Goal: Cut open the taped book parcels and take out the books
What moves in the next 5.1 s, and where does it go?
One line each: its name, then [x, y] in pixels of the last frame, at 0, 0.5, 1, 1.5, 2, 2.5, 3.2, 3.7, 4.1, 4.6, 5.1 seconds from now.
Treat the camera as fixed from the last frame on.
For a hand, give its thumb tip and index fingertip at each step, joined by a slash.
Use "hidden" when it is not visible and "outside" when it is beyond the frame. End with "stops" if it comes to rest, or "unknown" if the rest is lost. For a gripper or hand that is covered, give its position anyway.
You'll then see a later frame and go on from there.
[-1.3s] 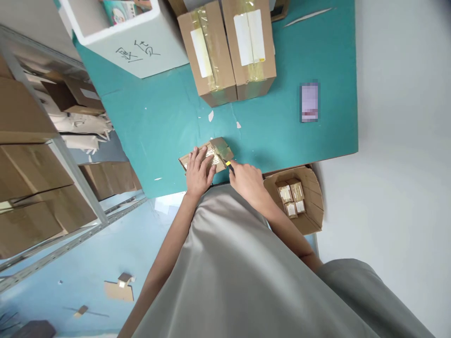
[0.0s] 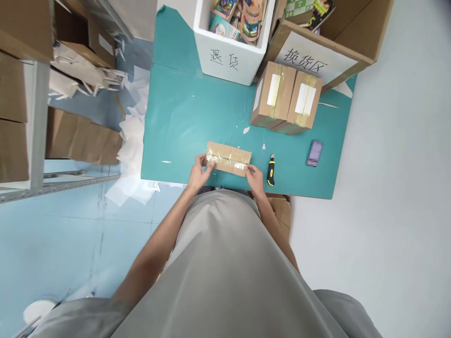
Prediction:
small flat cardboard parcel: [228, 159] [210, 154] [212, 154] [225, 167] [231, 166] [239, 148] stops
salmon pink book: hidden hidden hidden hidden [239, 159] [240, 156] [237, 159] [252, 161] [262, 158] [269, 160] [277, 146]
white translucent wrapping sheet: hidden hidden hidden [227, 161] [227, 161] [240, 154] [236, 156] [241, 168] [251, 170] [243, 165] [242, 154]
left hand: [213, 164]/[207, 156] [210, 158]/[209, 159] [209, 157]/[209, 157] [216, 172]/[215, 157] [218, 171]/[213, 145] [233, 164]/[237, 161] [230, 163]/[236, 156] [236, 168]/[243, 143] [246, 167]/[247, 143] [232, 158]/[230, 153] [235, 150]/[231, 128]
right hand: [246, 167]/[245, 166] [243, 166]/[243, 166] [243, 174]/[241, 173] [242, 175]/[242, 163] [242, 156]/[248, 146] [246, 166]/[244, 166] [240, 164]/[239, 166] [264, 169]/[267, 173] [275, 165]/[275, 168] [292, 162]/[286, 167] [283, 164]/[282, 156]

